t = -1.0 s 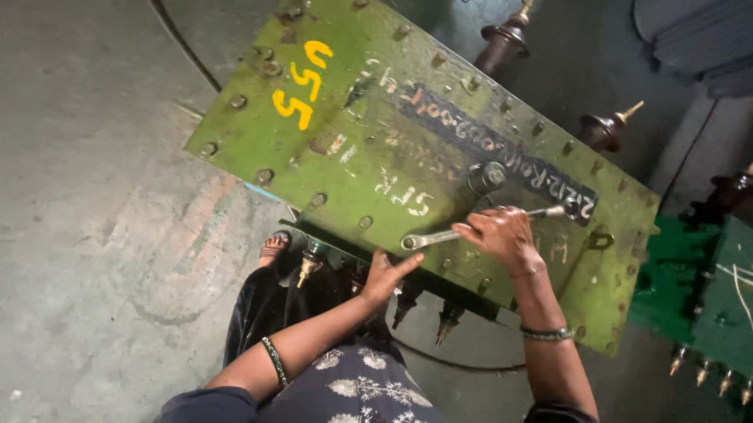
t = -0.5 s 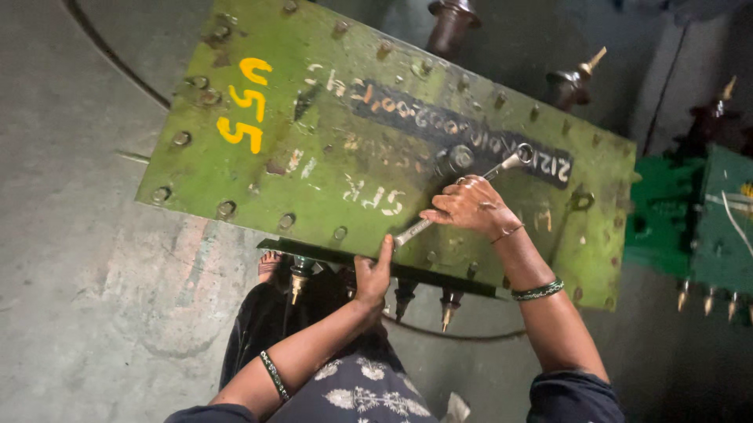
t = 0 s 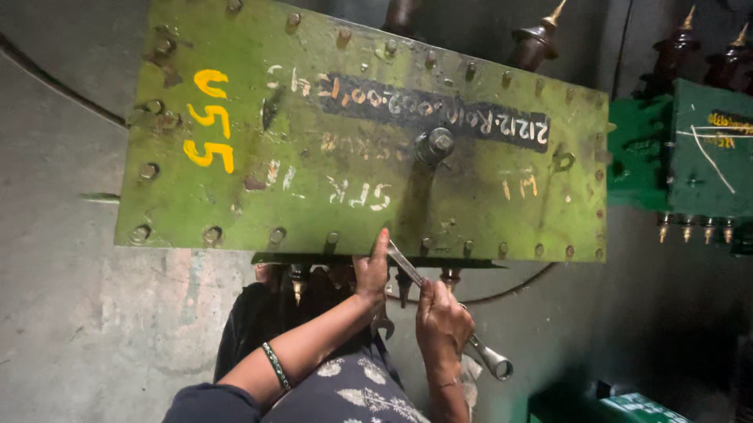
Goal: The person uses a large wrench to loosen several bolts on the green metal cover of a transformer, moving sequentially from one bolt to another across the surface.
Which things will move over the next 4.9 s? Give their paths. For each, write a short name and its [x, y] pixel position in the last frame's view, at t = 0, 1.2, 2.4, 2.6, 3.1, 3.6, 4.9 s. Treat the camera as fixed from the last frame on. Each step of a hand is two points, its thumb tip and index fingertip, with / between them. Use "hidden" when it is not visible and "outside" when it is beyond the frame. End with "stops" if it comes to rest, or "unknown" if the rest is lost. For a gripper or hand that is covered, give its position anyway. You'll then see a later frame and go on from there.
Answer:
long ring wrench: [445, 305] [448, 209] [442, 227] [444, 194] [456, 202] [455, 219] [393, 263]
open-end wrench: [381, 305] [345, 271] [346, 262] [354, 266] [358, 266] [358, 258] [327, 241]
left hand: [385, 237]/[388, 238] [355, 196]/[353, 190] [334, 189]/[347, 208] [367, 203]/[370, 200] [363, 187]/[360, 185] [370, 171]/[364, 167] [329, 239]/[333, 243]
right hand: [427, 283]/[432, 302] [443, 205]/[466, 214] [439, 220]/[463, 245] [438, 190]/[470, 205] [433, 213]/[465, 208] [430, 218]/[465, 229] [399, 275]/[406, 287]

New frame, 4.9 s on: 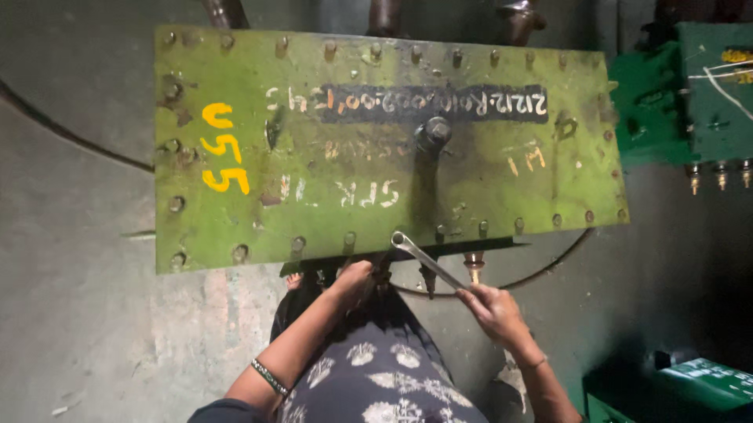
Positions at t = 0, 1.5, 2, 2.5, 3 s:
long ring wrench: [453, 282] [427, 281] [429, 282] [409, 298] [607, 351]
open-end wrench: [380, 273] [409, 276] [415, 275] [410, 280] [315, 255]
left hand: [382, 270]/[385, 272] [402, 201]/[404, 216] [407, 194]/[406, 212] [403, 199]/[409, 209] [318, 228]/[329, 221]
right hand: [464, 292]/[473, 301] [441, 320]/[444, 340] [441, 323]/[451, 348] [408, 325]/[409, 349] [523, 361]/[512, 339]

